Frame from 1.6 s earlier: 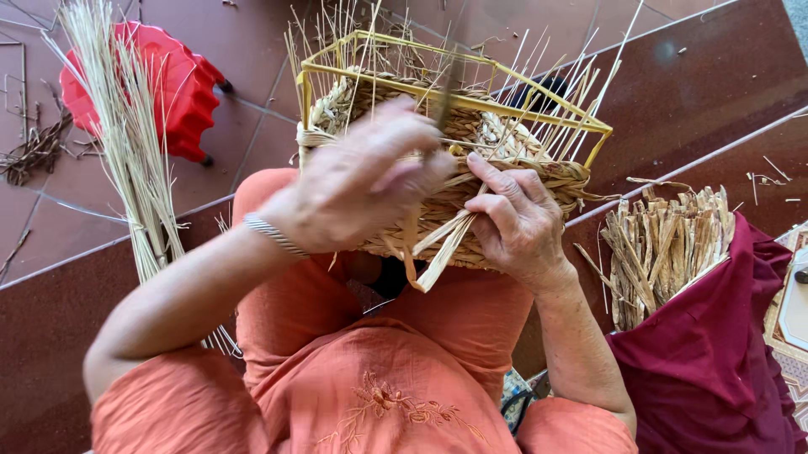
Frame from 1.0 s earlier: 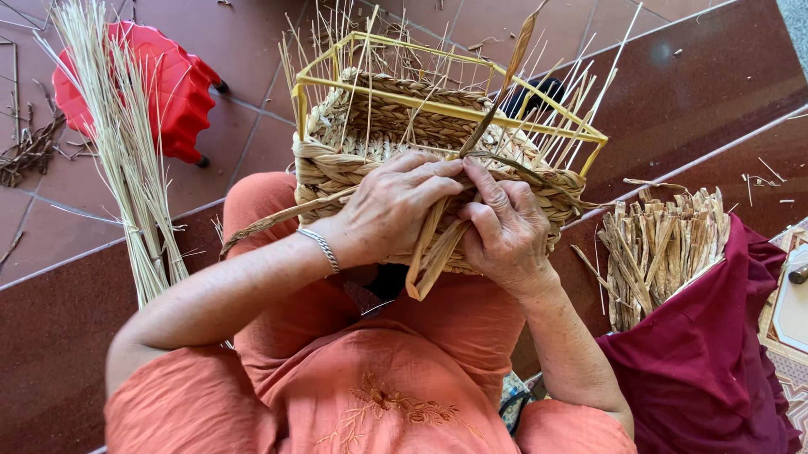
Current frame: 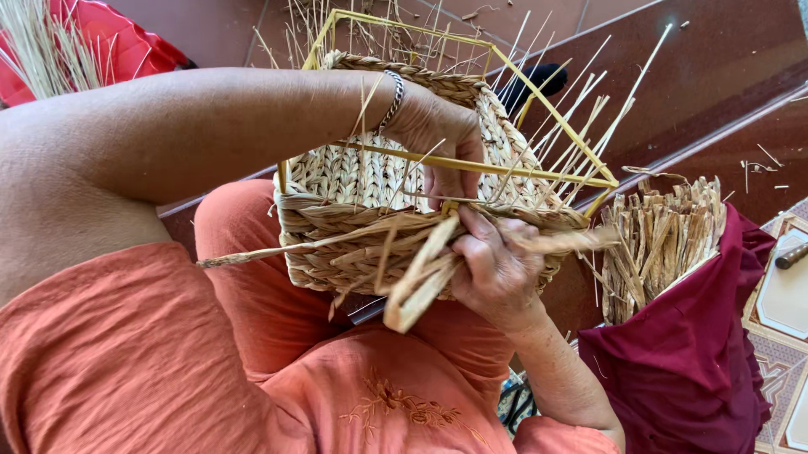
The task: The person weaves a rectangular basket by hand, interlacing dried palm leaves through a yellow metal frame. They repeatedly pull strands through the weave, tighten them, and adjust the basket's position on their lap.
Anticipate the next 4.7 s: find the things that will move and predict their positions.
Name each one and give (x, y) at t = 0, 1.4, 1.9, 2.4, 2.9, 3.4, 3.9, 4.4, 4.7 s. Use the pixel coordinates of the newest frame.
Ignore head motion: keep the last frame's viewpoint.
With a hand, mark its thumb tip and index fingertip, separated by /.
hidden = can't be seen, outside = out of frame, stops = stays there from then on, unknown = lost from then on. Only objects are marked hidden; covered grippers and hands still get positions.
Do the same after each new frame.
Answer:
woven basket with yellow metal frame: (423, 170) (434, 180) (431, 187) (428, 190) (429, 190) (425, 189) (438, 183) (432, 195) (417, 207)
dried palm leaf weaving strand: (423, 265) (417, 165) (404, 173) (351, 159) (324, 121) (438, 182) (414, 217) (236, 228) (328, 217)
left hand: (450, 200)/(468, 203) (393, 142)/(380, 139) (366, 153)/(354, 152) (380, 64)/(377, 61) (373, 210)/(377, 172) (446, 153)/(431, 128) (399, 283)/(407, 243) (204, 248)/(164, 265) (235, 290)/(241, 261)
right hand: (447, 244)/(466, 243) (494, 216)/(506, 184) (491, 197)/(502, 194) (434, 189)/(426, 174) (446, 195)/(430, 161) (453, 170)/(437, 169) (460, 164)/(449, 143) (461, 176)/(449, 171) (426, 206)/(423, 192)

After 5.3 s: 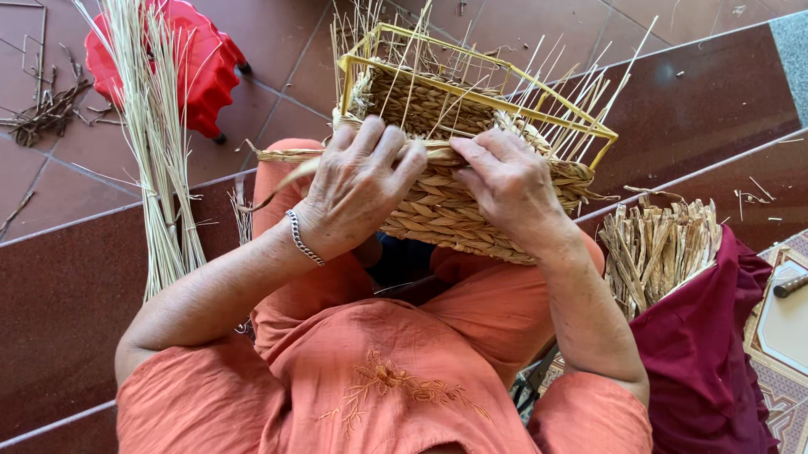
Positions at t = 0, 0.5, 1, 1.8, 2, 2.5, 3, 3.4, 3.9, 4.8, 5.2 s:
dried palm leaf weaving strand: (353, 154) (377, 127) (360, 105) (350, 132) (347, 148) (382, 121) (370, 145) (367, 128) (379, 156) (383, 122) (366, 111)
left hand: (407, 168)/(412, 147) (449, 134)/(450, 118) (443, 193)/(450, 176) (381, 184)/(385, 160) (385, 165)/(390, 142) (448, 129)/(467, 82) (423, 136)/(418, 122) (398, 140)/(400, 131) (366, 146)/(370, 118) (366, 140)/(370, 122) (420, 119)/(420, 93)
right hand: (461, 173)/(459, 143) (473, 154)/(475, 140) (457, 150)/(457, 135) (447, 136)/(441, 124) (442, 160)/(440, 140) (461, 141)/(462, 140) (448, 135)/(448, 129) (446, 131)/(454, 119) (433, 132)/(437, 133) (418, 139)/(418, 122) (435, 131)/(428, 120)

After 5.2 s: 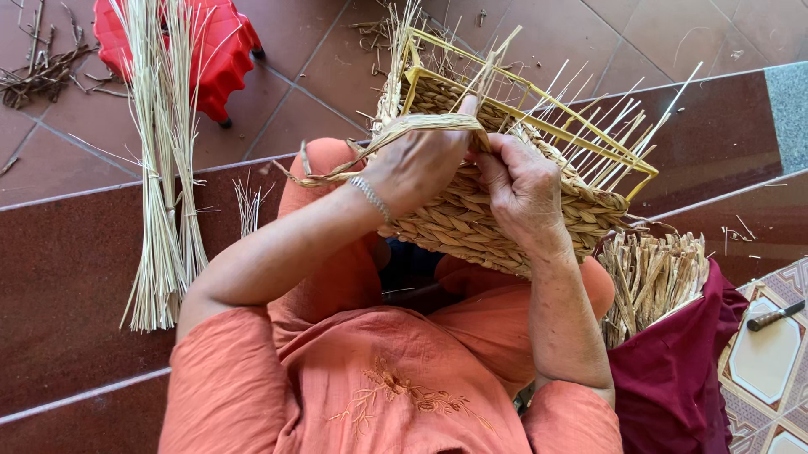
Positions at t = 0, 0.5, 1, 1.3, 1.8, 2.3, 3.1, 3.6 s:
woven basket with yellow metal frame: (505, 158) (503, 158) (508, 166) (512, 170) (504, 176) (470, 166) (558, 183) (525, 165)
dried palm leaf weaving strand: (410, 124) (387, 97) (419, 136) (444, 143) (436, 144) (395, 135) (468, 152) (412, 141)
loose dried palm leaf strip: hidden hidden hidden hidden hidden (601, 286) (469, 239) (221, 157)
left hand: (459, 136)/(462, 110) (431, 188)/(443, 174) (407, 138)/(397, 114) (407, 136)/(397, 123) (395, 133)/(390, 132) (356, 130)/(344, 126) (470, 221)/(479, 210) (225, 35)/(217, 6)
right hand: (479, 152)/(473, 140) (458, 148)/(463, 139) (459, 147)/(474, 132) (618, 206)/(648, 203) (647, 238)/(658, 217) (626, 289)/(636, 287) (476, 279)/(488, 264) (481, 159)/(489, 145)

